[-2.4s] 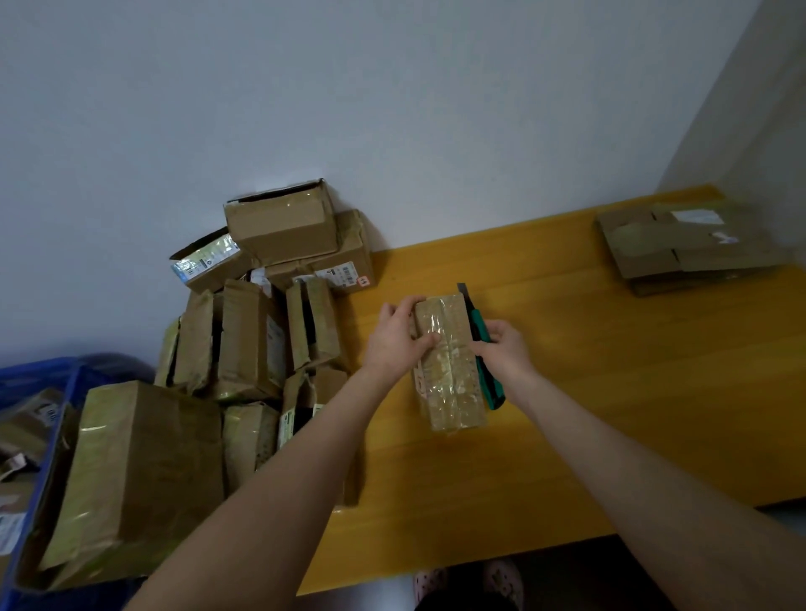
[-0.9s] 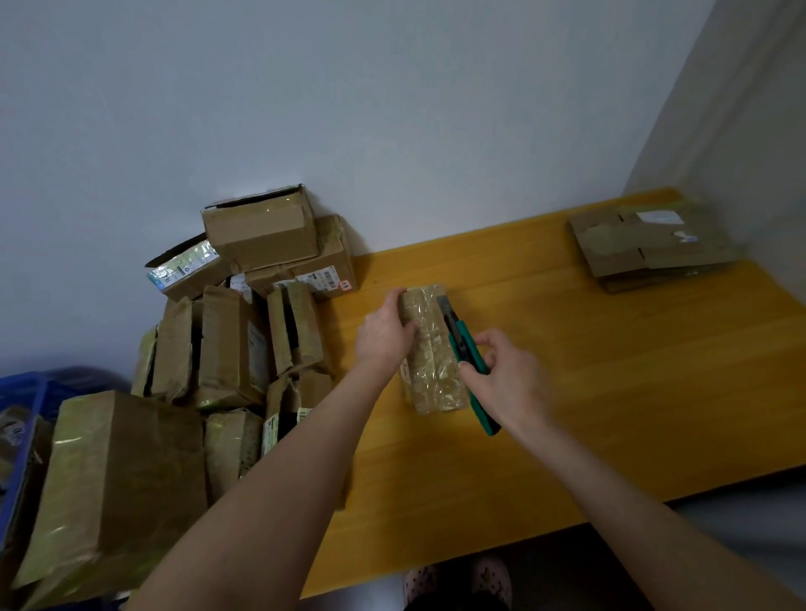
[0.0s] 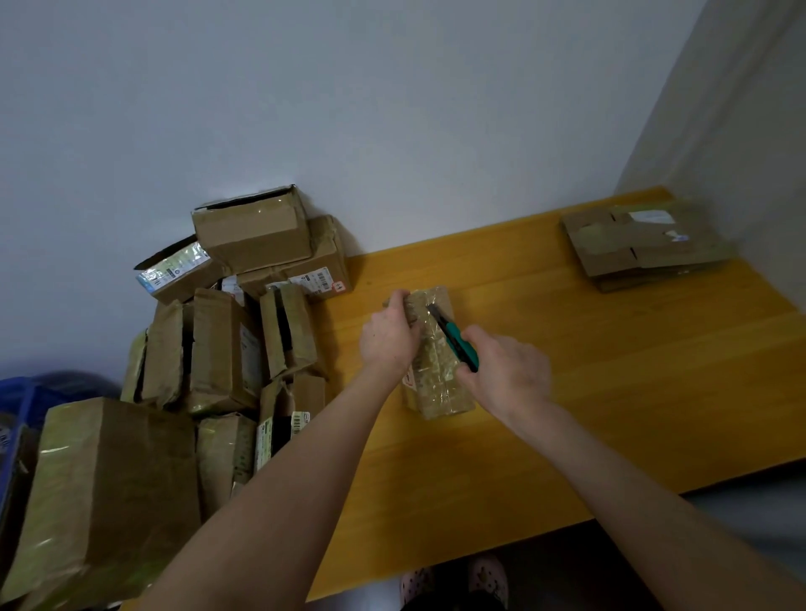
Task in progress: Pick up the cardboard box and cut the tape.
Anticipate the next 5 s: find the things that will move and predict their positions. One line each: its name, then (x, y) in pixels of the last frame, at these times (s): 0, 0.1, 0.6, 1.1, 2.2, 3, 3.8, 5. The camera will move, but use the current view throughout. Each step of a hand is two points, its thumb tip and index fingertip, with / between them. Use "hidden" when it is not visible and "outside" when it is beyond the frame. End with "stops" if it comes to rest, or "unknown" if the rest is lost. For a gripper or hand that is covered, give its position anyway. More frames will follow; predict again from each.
small taped cardboard box with white label: (433, 353) (433, 353) (432, 352) (419, 343) (415, 357) (414, 365) (416, 366) (437, 389)
green utility knife: (462, 348) (459, 349) (465, 382) (490, 404) (480, 353) (508, 381) (520, 393) (502, 377)
left hand: (416, 319)/(405, 290) (414, 320)/(405, 291) (412, 318)/(404, 291) (391, 324)/(368, 310) (422, 394)/(446, 330) (432, 380)/(429, 323) (435, 371)/(424, 321) (441, 370)/(393, 340)
right hand: (460, 352)/(465, 337) (457, 354)/(461, 339) (452, 383)/(459, 360) (485, 404)/(477, 364) (479, 347)/(481, 352) (503, 376)/(502, 352) (515, 388)/(511, 369) (438, 398)/(439, 390)

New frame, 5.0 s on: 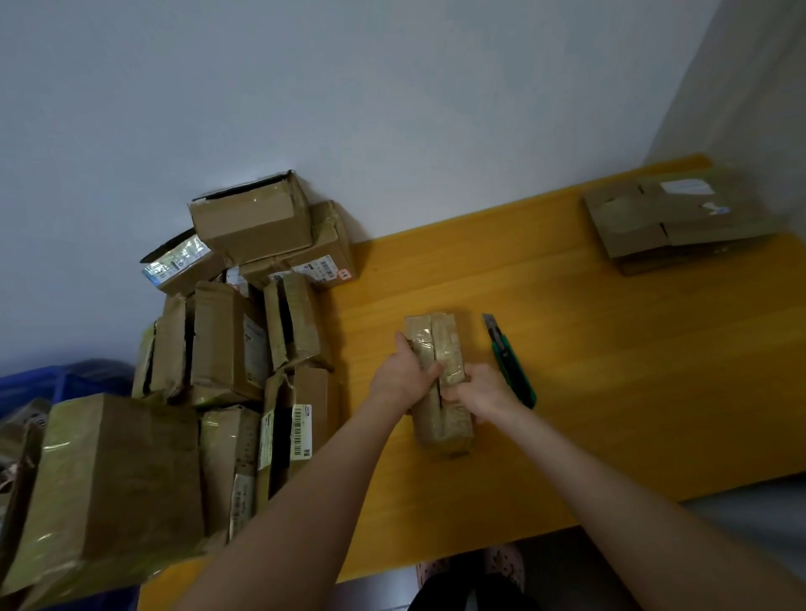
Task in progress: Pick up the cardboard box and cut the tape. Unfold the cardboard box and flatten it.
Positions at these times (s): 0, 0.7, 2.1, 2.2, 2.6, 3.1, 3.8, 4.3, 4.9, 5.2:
small taped cardboard box with white label: (440, 382) (438, 385) (415, 311) (419, 308) (421, 324) (440, 272) (430, 282) (423, 314) (432, 293) (419, 304)
left hand: (444, 362)/(396, 330) (408, 369)/(415, 366) (371, 266)/(374, 271) (382, 274)/(387, 286) (419, 254)/(402, 291) (392, 274)/(323, 248) (366, 273)/(380, 299) (370, 320)/(379, 277) (387, 285)/(360, 279) (376, 287)/(363, 290)
right hand: (441, 391)/(441, 382) (447, 388)/(445, 377) (465, 280)/(453, 293) (472, 282)/(462, 290) (447, 286)/(480, 217) (519, 244)/(512, 278) (506, 271)/(494, 273) (482, 316)/(478, 292) (472, 331)/(501, 255) (469, 342)/(483, 259)

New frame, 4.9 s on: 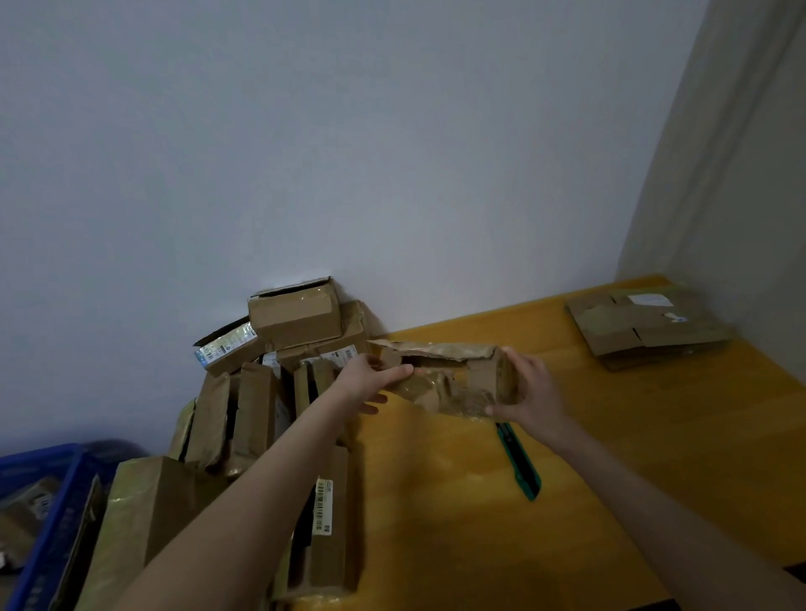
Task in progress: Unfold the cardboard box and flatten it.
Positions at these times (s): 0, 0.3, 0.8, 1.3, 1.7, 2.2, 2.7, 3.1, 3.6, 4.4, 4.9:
small taped cardboard box with white label: (447, 377) (437, 386) (448, 399) (435, 378) (435, 367) (445, 408) (456, 442) (453, 445) (447, 451) stops
left hand: (412, 368)/(387, 364) (401, 371)/(388, 373) (374, 346)/(381, 368) (354, 332)/(369, 337) (360, 340)/(379, 334) (388, 412)/(379, 396) (412, 455)/(401, 443) (400, 474)/(378, 446) (444, 447)/(428, 421) (441, 471)/(423, 438) (442, 471)/(423, 438)
right hand: (481, 410)/(501, 348) (479, 419)/(488, 350) (478, 378)/(479, 392) (512, 380)/(495, 379) (484, 378)/(479, 394) (484, 417)/(508, 388) (468, 481)/(471, 429) (457, 488)/(454, 432) (448, 438)/(445, 410) (446, 443)/(449, 413) (450, 470)/(456, 435)

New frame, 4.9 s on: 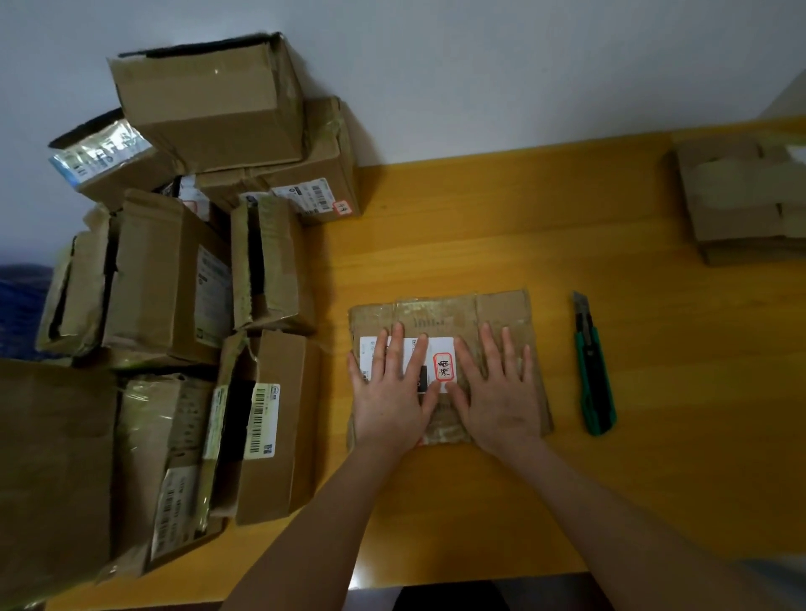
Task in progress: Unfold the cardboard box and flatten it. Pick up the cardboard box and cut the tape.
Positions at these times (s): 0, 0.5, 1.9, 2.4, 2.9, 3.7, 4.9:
small taped cardboard box with white label: (446, 368) (440, 370) outside outside outside stops
cardboard box with yellowish tape: (53, 476) (53, 476) (53, 476) (53, 476) (53, 476) (53, 476) outside
left hand: (437, 378)/(418, 331) (406, 375)/(353, 330) (770, 282)/(742, 267) (744, 286)/(717, 236) (571, 296)/(542, 238) (52, 259)/(6, 218) outside
right hand: (449, 377)/(463, 331) (493, 379)/(533, 322) outside outside (662, 272)/(658, 210) (133, 344)/(147, 272) outside

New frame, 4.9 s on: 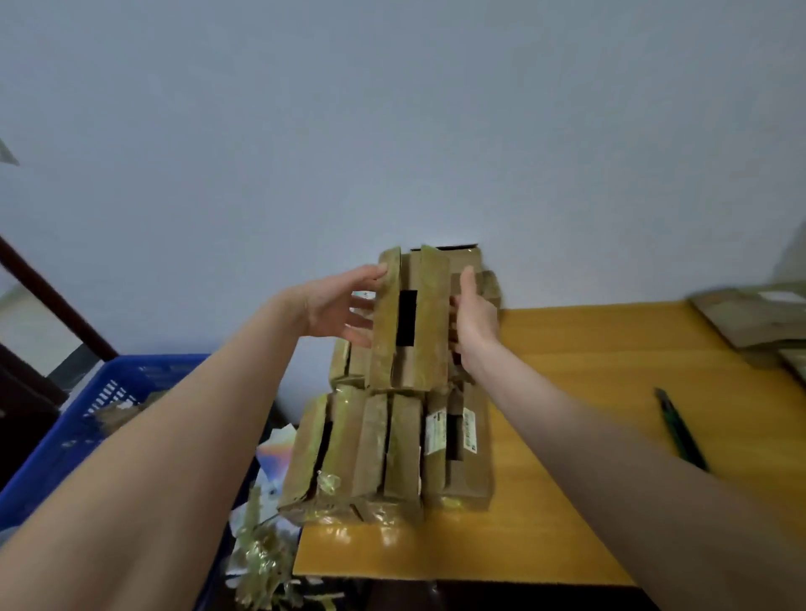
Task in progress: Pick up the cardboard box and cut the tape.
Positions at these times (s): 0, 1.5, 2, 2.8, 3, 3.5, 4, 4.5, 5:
green utility knife: (681, 432) (678, 422) (648, 439) (651, 415) (656, 416) (661, 430) (650, 392) (611, 405) (606, 394)
cardboard box with yellowish tape: (411, 320) (563, 362) (572, 381) (555, 389) (555, 390) (556, 391) (568, 399) (558, 398) (568, 390)
left hand: (390, 271)/(393, 298) (598, 364)/(569, 333) (586, 395)/(567, 345) (581, 408)/(566, 351) (581, 407)/(566, 352) (582, 407)/(567, 352) (575, 419)/(595, 371) (561, 391)/(538, 390) (570, 376)/(560, 396)
right hand: (469, 267)/(450, 301) (674, 439)/(679, 419) (645, 432)/(648, 435) (648, 407)/(639, 384) (650, 406)/(638, 383) (654, 420)/(638, 398) (644, 375)/(647, 383) (599, 390)/(611, 397) (597, 382)/(609, 382)

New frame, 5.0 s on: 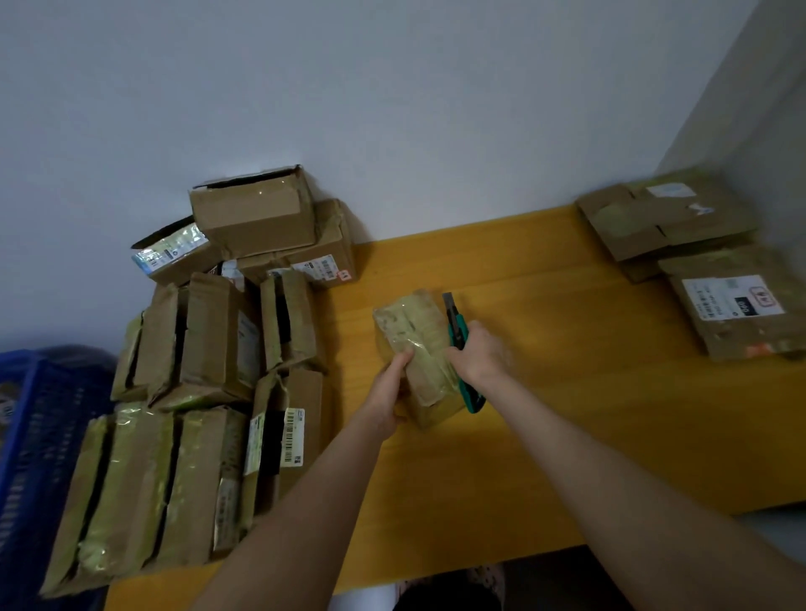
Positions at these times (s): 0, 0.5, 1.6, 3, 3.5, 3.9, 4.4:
green utility knife: (462, 353) (469, 359) (464, 375) (438, 389) (446, 424) (471, 420) (486, 331)
cardboard box with yellowish tape: (419, 357) (421, 345) (417, 353) (421, 353) (421, 353) (412, 350) (430, 340)
left hand: (415, 345)/(412, 364) (411, 350)/(386, 331) (402, 325)/(387, 286) (405, 326)/(398, 299) (401, 320)/(387, 295) (390, 316)/(384, 288) (462, 362)/(399, 288)
right hand: (449, 345)/(464, 340) (452, 352)/(460, 340) (455, 376)/(459, 350) (433, 387)/(433, 351) (437, 417)/(441, 385) (454, 422)/(459, 379) (484, 327)/(490, 327)

